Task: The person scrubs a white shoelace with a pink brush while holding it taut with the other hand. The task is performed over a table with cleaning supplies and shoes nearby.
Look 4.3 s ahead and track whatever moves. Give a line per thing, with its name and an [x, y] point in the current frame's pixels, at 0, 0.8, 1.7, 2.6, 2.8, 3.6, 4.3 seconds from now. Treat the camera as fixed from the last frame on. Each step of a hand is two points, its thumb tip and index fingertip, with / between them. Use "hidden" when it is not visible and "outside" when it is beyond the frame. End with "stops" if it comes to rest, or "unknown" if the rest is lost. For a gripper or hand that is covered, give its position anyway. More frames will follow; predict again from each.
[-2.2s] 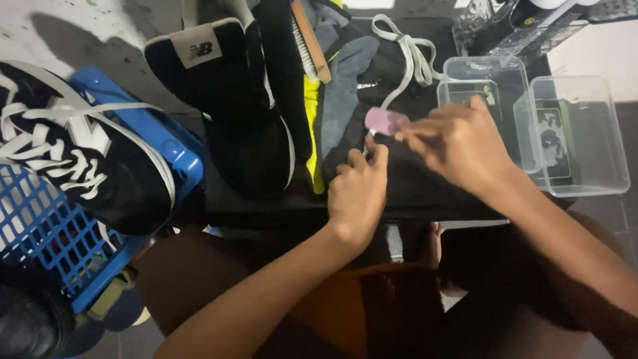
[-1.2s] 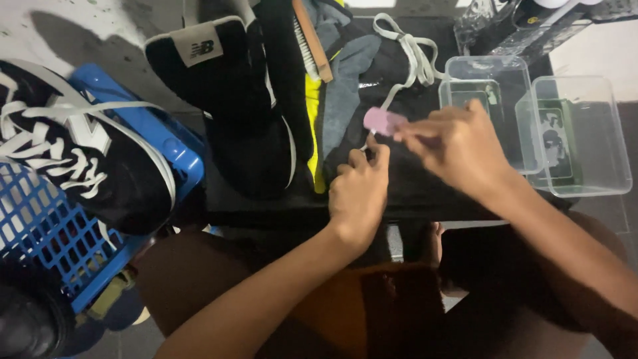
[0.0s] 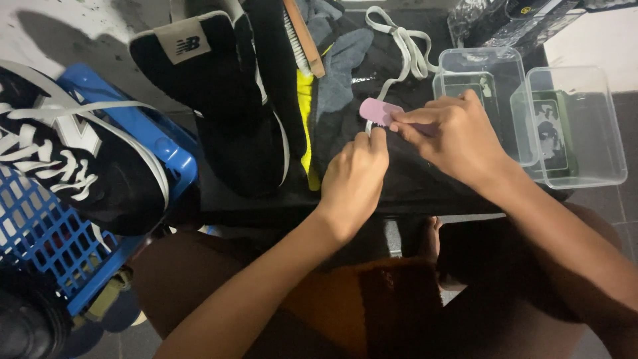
small pink brush: [384, 113] [382, 122] [475, 91] [391, 107] stops
left hand: [366, 153]/[373, 148] [362, 156]/[366, 166] [359, 152]/[369, 173] [361, 152]/[367, 170] stops
right hand: [401, 129]/[398, 123] [406, 146]/[403, 141] [477, 101]/[487, 96] [405, 118]/[400, 116] [411, 121]/[405, 116] [410, 114]/[402, 121] [417, 124]/[406, 120]

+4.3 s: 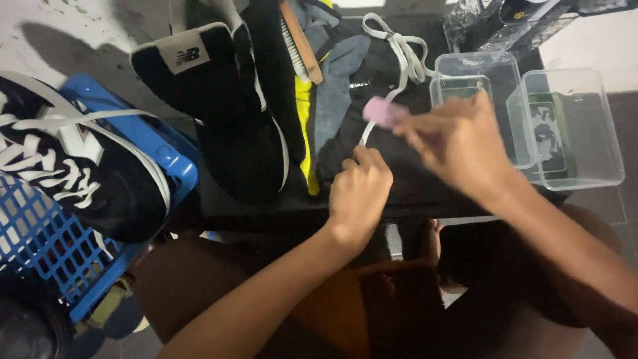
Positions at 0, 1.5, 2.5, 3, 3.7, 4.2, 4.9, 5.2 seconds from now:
small pink brush: [387, 113] [393, 111] [380, 130] [386, 109] [387, 109] [376, 127] stops
left hand: [357, 158]/[366, 173] [359, 144]/[363, 166] [357, 153]/[358, 159] [356, 154]/[355, 159] [346, 144]/[350, 154] [343, 150]/[349, 161] stops
right hand: [414, 129]/[403, 125] [414, 122]/[406, 121] [398, 149]/[398, 149] [405, 124]/[404, 125] [402, 125]/[403, 123] [397, 145]/[394, 144] [393, 146]/[390, 142] [393, 149]/[389, 146]

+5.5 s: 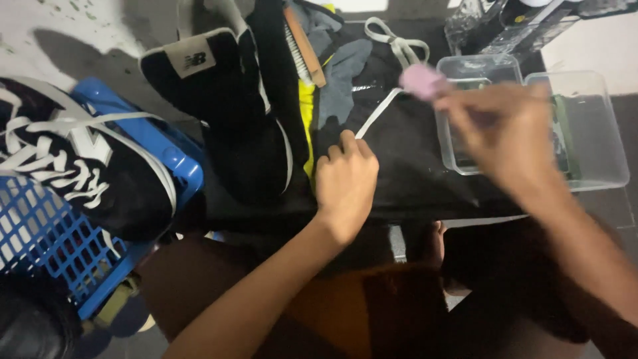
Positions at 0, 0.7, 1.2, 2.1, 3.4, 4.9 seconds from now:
small pink brush: [425, 82] [402, 114] [381, 122] [376, 123] [397, 103] [370, 131]
white shoelace: [395, 92] [410, 81] [407, 81] [407, 81] [409, 75] [405, 81]
left hand: [348, 151]/[354, 160] [351, 152]/[354, 159] [350, 155]/[353, 158] [351, 153]/[354, 162] [350, 145]/[350, 157] [347, 152]/[348, 148]
right hand: [448, 103]/[443, 99] [423, 123]/[413, 125] [398, 144]/[398, 141] [392, 137]/[395, 146] [412, 119]/[415, 119] [389, 154]/[390, 153]

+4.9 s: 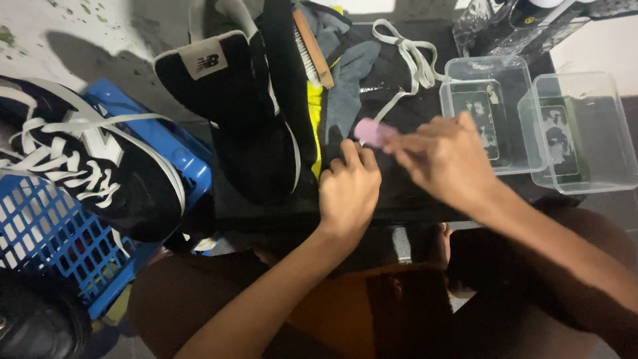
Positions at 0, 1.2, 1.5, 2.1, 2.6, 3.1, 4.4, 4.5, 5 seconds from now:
small pink brush: [378, 134] [401, 107] [405, 103] [394, 120] [404, 105] [396, 121] [383, 130] [402, 110] [394, 117]
right hand: [397, 157]/[398, 156] [415, 132]/[416, 126] [417, 122]/[421, 121] [409, 139]/[407, 135] [416, 128]/[417, 125] [413, 141]/[411, 135] [402, 149]/[398, 145] [419, 129]/[416, 126] [409, 134]/[411, 138]

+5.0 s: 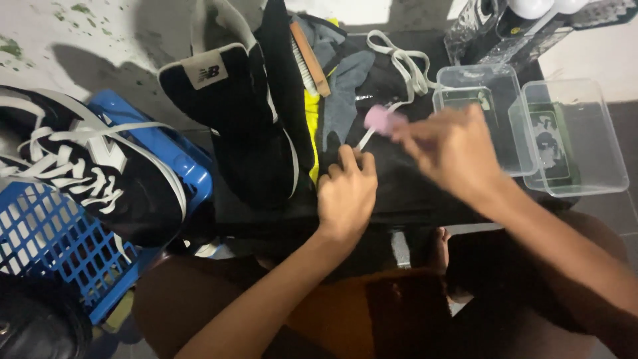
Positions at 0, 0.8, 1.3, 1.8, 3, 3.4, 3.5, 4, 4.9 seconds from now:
small pink brush: [388, 122] [384, 126] [381, 131] [389, 117] [382, 131] [377, 139] [388, 119] [387, 121] [387, 127]
left hand: [355, 155]/[354, 159] [353, 158]/[354, 149] [355, 160]/[356, 152] [355, 156]/[355, 154] [354, 160]/[355, 156] [355, 161]/[356, 148] [353, 163]/[356, 148] [355, 163]/[358, 149] [359, 157]/[362, 145]
right hand: [402, 138]/[404, 142] [401, 141]/[401, 140] [397, 146]/[400, 152] [404, 136]/[403, 136] [398, 144]/[398, 150] [396, 152]/[397, 150] [402, 140]/[404, 138] [402, 138]/[403, 135] [403, 146]/[404, 144]

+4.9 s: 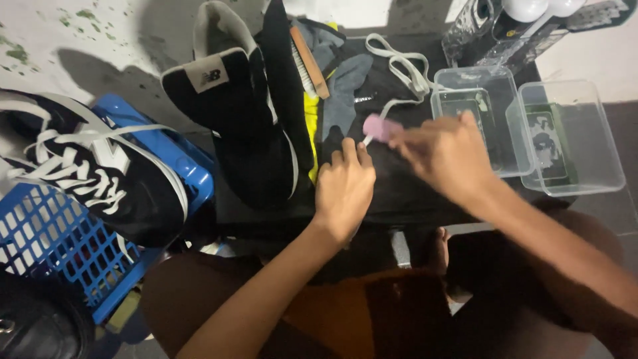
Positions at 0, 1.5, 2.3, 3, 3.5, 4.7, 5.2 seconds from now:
small pink brush: [385, 129] [381, 132] [388, 128] [384, 129] [403, 110] [377, 139] [391, 116]
left hand: [357, 158]/[360, 146] [357, 155]/[356, 153] [355, 158]/[357, 156] [356, 160]/[358, 166] [356, 161]/[359, 168] [355, 162]/[356, 149] [355, 162]/[354, 152]
right hand: [401, 147]/[402, 145] [397, 151]/[395, 149] [402, 143]/[401, 141] [397, 149]/[397, 146] [411, 125]/[411, 123] [396, 154]/[395, 154] [405, 132]/[408, 131]

